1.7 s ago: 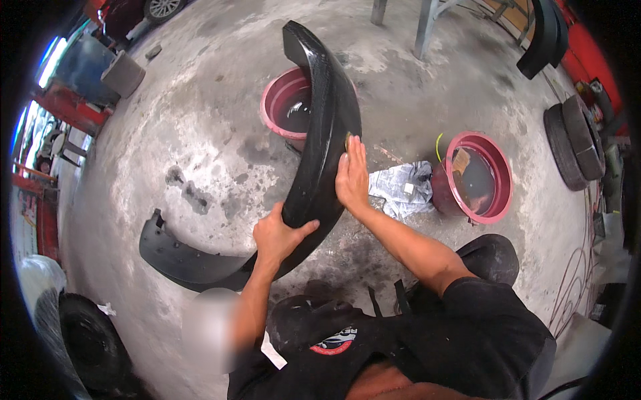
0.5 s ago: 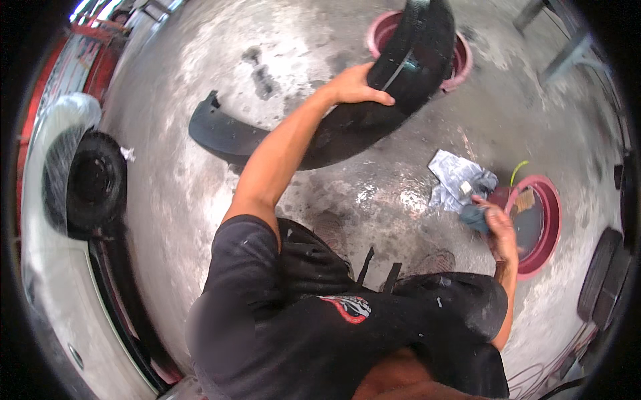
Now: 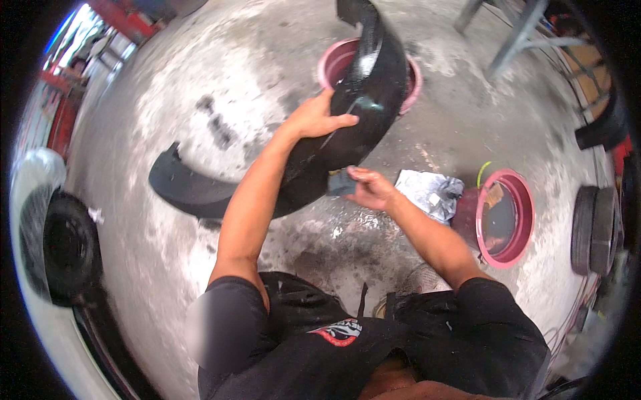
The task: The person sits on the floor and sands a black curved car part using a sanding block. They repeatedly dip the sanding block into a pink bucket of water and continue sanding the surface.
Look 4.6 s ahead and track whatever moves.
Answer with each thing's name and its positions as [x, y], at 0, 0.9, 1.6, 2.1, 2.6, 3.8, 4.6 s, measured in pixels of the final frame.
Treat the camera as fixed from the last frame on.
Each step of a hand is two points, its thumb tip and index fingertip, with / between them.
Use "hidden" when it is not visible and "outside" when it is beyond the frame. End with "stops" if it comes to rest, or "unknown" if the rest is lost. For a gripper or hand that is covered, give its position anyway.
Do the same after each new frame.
black curved fender flare: [330, 152] [322, 162] [340, 162] [331, 165] [342, 159] [349, 133] [355, 132]
sanding block with sandpaper: [342, 183] [364, 147] [517, 203] [505, 198] [444, 204] [378, 111] [389, 85]
left hand: [354, 121]/[334, 91] [288, 139]/[292, 141] [360, 141]/[342, 97] [353, 135]/[341, 109] [360, 135]/[349, 106] [365, 101]/[357, 84] [364, 104]/[355, 84]
right hand: [349, 167]/[337, 169] [374, 130]/[362, 137] [515, 196]/[515, 192] [509, 188]/[509, 188] [431, 212]/[432, 195] [369, 122]/[389, 105] [382, 95]/[400, 83]

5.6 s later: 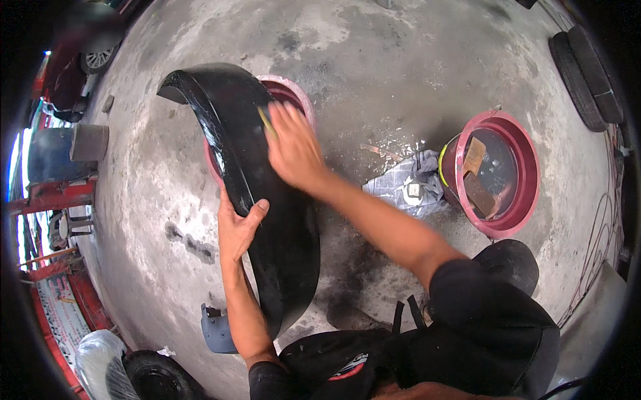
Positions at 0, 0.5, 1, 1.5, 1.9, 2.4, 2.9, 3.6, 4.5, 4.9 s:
black curved fender flare: [280, 220] [280, 235] [287, 232] [290, 235] [286, 237] [284, 235] [283, 237] [279, 243] [275, 242] [276, 237]
sanding block with sandpaper: [270, 122] [285, 172] [263, 116] [249, 130] [242, 155] [284, 245] [241, 139] [296, 196] [299, 224] [288, 205]
left hand: [267, 199]/[243, 172] [264, 194]/[246, 170] [234, 178]/[231, 171] [232, 180]/[250, 171] [231, 182]/[248, 171] [232, 179]/[250, 169] [231, 183]/[246, 172] stops
right hand: [270, 130]/[272, 109] [284, 190]/[290, 159] [264, 129]/[262, 109] [253, 153]/[248, 125] [250, 185]/[242, 152] [289, 265]/[281, 237] [247, 159]/[243, 131] [293, 215]/[301, 184] [293, 237]/[303, 207] [287, 225]/[293, 195]

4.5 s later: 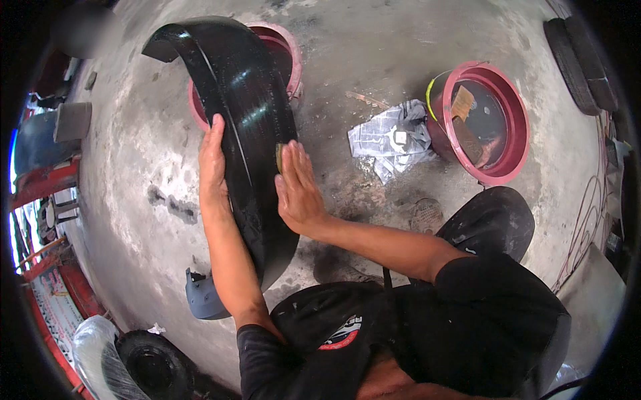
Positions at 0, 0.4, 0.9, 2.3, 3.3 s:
sanding block with sandpaper: [283, 158] [273, 136] [260, 69] [234, 108] [257, 103]
right hand: [277, 172]/[289, 140] [271, 157]/[278, 125] [257, 85]/[266, 60] [246, 127]/[233, 99] [263, 133]/[265, 101]

